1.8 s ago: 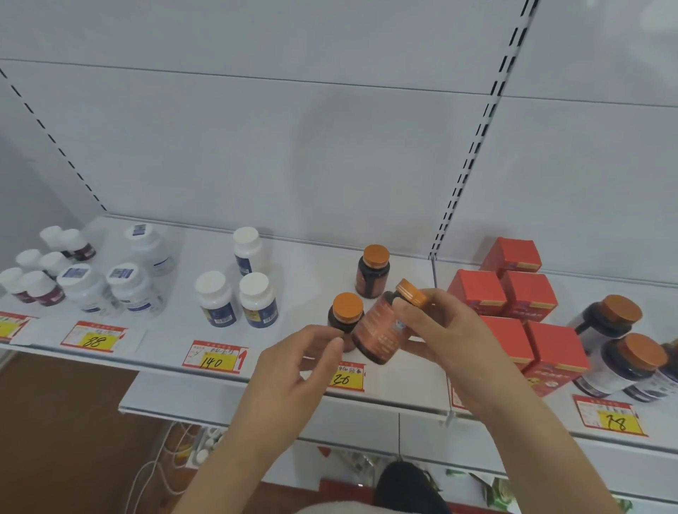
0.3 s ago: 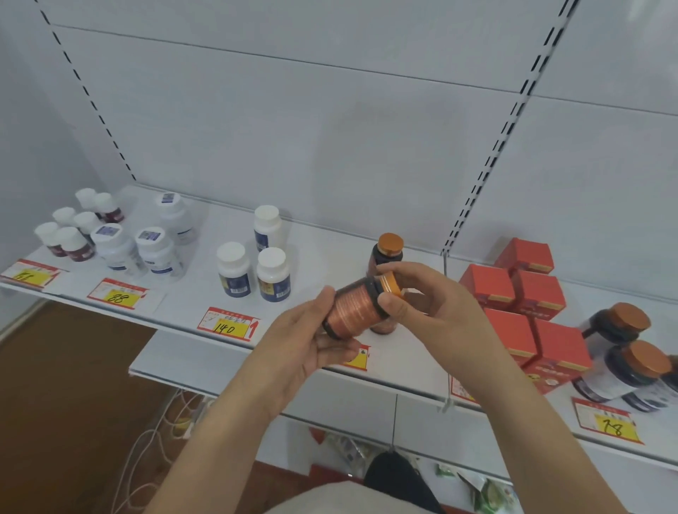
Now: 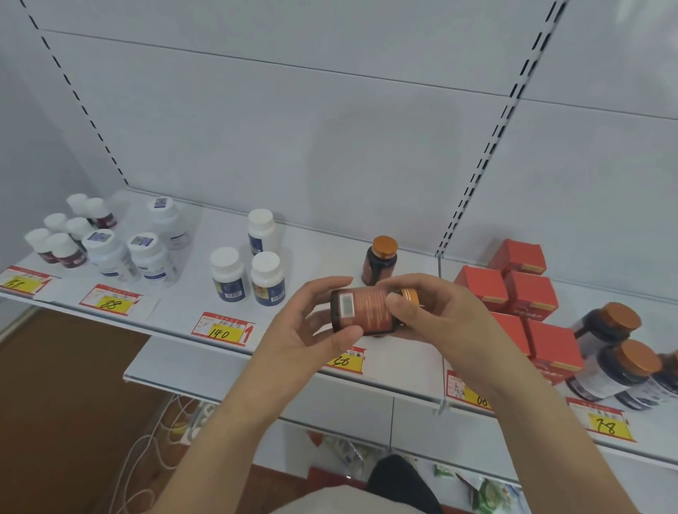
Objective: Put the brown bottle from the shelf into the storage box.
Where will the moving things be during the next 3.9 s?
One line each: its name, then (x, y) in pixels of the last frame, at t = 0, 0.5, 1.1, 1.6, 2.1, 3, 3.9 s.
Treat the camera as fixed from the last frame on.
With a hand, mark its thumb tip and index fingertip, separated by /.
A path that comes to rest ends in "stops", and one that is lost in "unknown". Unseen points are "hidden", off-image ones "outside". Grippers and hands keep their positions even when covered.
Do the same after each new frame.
brown bottle with orange cap: (372, 311) (362, 316) (340, 296) (346, 292) (341, 277) (339, 299) (339, 299)
brown bottle with orange cap: (379, 261) (379, 261) (379, 261) (379, 261) (379, 261) (377, 259) (396, 244)
left hand: (358, 327)/(352, 286) (353, 343)/(349, 296) (367, 320)/(354, 264) (351, 329)/(339, 280) (339, 328)/(321, 289) (328, 323)/(324, 295) (368, 270)/(356, 234)
right hand: (386, 299)/(378, 288) (388, 305)/(373, 291) (377, 312)/(355, 304) (372, 288)/(371, 260) (350, 277)/(330, 247) (363, 268)/(375, 245) (406, 228)/(388, 205)

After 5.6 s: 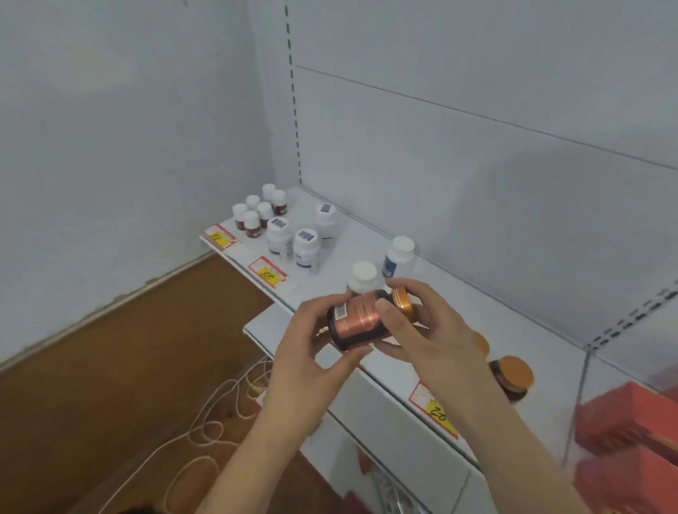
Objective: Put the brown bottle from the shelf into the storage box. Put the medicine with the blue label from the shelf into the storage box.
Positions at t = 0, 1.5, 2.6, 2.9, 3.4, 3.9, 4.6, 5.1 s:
brown bottle with orange cap: (369, 317) (299, 404) hidden hidden hidden hidden hidden hidden
white bottle with blue label: (395, 300) (395, 300) (395, 300) (395, 300) (395, 300) (395, 300) (431, 186) (454, 178)
left hand: (371, 348)/(349, 299) (289, 429)/(286, 437) (281, 447)/(274, 447) (249, 438)/(245, 437) (254, 331)/(257, 308) (372, 304)/(383, 289) (404, 156)/(425, 204) (444, 193)/(450, 165)
right hand: (381, 307)/(385, 288) (304, 403)/(307, 406) (279, 400)/(284, 405) (217, 395)/(228, 381) (212, 242)/(237, 198) (425, 251)/(435, 229) (442, 192)/(453, 161) (478, 175)/(472, 174)

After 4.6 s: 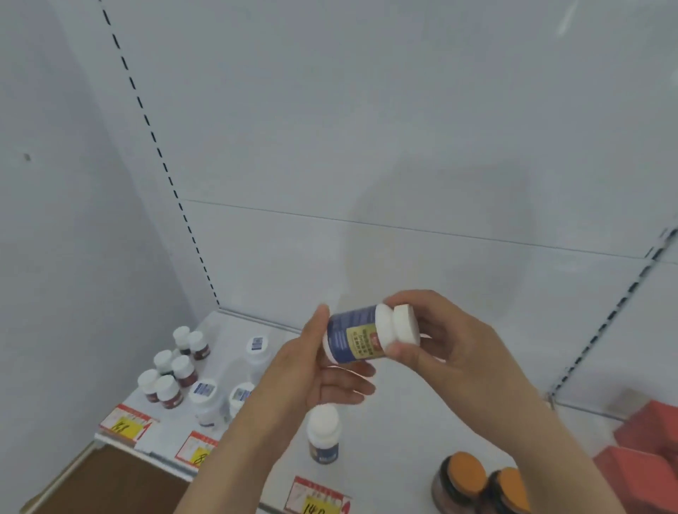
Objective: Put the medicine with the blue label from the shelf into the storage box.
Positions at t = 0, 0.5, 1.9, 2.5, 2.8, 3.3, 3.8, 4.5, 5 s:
white bottle with blue label: (370, 333) (392, 328) (375, 349) (350, 417) (343, 450) (320, 470) stops
white bottle with blue label: (324, 433) (324, 433) (324, 433) (324, 433) (324, 433) (316, 435) (299, 413) (306, 434) (318, 414)
left hand: (331, 309)/(368, 347) (389, 349)/(381, 307) (380, 366)/(396, 316) (340, 459)/(323, 382) (334, 486)/(311, 407) (325, 480)/(312, 417) (267, 389)/(308, 415) (286, 403)/(323, 447) (314, 440)/(304, 382)
right hand: (386, 347)/(385, 312) (415, 321)/(406, 312) (404, 315)/(372, 321) (365, 427)/(362, 389) (355, 457)/(351, 411) (311, 432)/(310, 404) (326, 424)/(318, 390) (328, 450)/(315, 408) (364, 386)/(348, 386)

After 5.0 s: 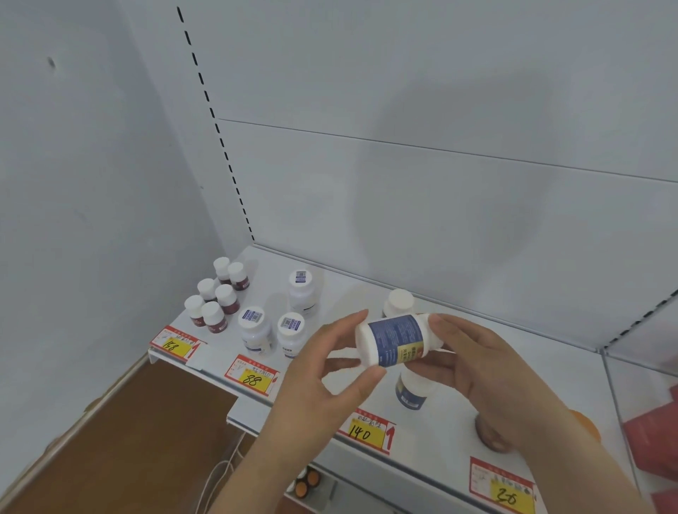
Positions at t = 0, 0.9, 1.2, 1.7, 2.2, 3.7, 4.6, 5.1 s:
white bottle with blue label: (397, 340) (371, 368) (371, 374) stops
white bottle with blue label: (398, 303) (398, 303) (394, 321) (414, 300) (405, 328) (384, 323) outside (301, 497)
left hand: (379, 368)/(364, 312) (357, 406)/(346, 365) (357, 406)/(346, 361) (355, 407)/(346, 358) (365, 302)/(393, 315) (352, 326)/(371, 316) outside unknown
right hand: (428, 320)/(410, 320) (363, 365)/(369, 340) (387, 301)/(391, 293) (415, 295)/(422, 279) (425, 318)/(418, 293) (409, 312)/(400, 272) (259, 507)/(268, 499) (308, 476)/(318, 475)

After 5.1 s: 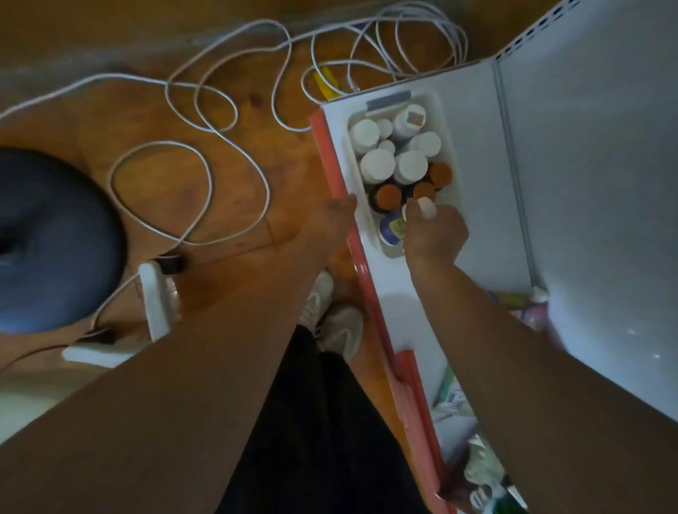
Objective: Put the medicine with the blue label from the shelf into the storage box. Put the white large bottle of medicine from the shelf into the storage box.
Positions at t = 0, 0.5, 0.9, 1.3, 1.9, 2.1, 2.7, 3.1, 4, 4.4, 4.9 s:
white bottle with blue label: (404, 221) (391, 223) (389, 224) hidden hidden hidden hidden hidden hidden hidden hidden
right hand: (419, 198)/(426, 213) (379, 213)/(387, 216) (396, 203)/(409, 203) unknown

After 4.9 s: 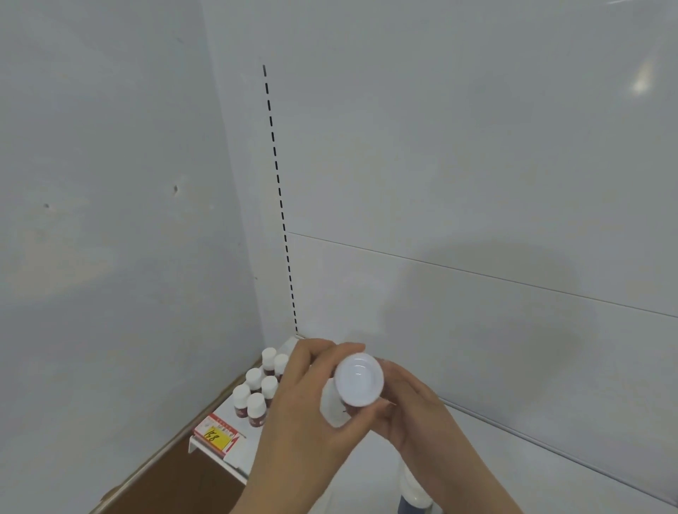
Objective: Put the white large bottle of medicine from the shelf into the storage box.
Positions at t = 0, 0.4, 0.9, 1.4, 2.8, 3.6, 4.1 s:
large white bottle with barcode cap: (358, 380) (336, 396) (330, 424) hidden (331, 437) stops
large white bottle with barcode cap: (292, 424) (292, 424) (292, 424) (288, 429) (354, 353) (348, 344) (357, 362)
left hand: (384, 402)/(365, 349) (314, 407)/(341, 407) (288, 461)/(276, 425) (295, 477)/(280, 440) (332, 367)/(336, 342) (325, 345)/(341, 345) (371, 386)/(371, 337)
right hand: (379, 367)/(354, 361) (345, 383)/(339, 367) (324, 430)/(330, 411) (291, 424)/(296, 378) (366, 352)/(368, 341) (368, 357)/(362, 330) (359, 351)/(338, 347)

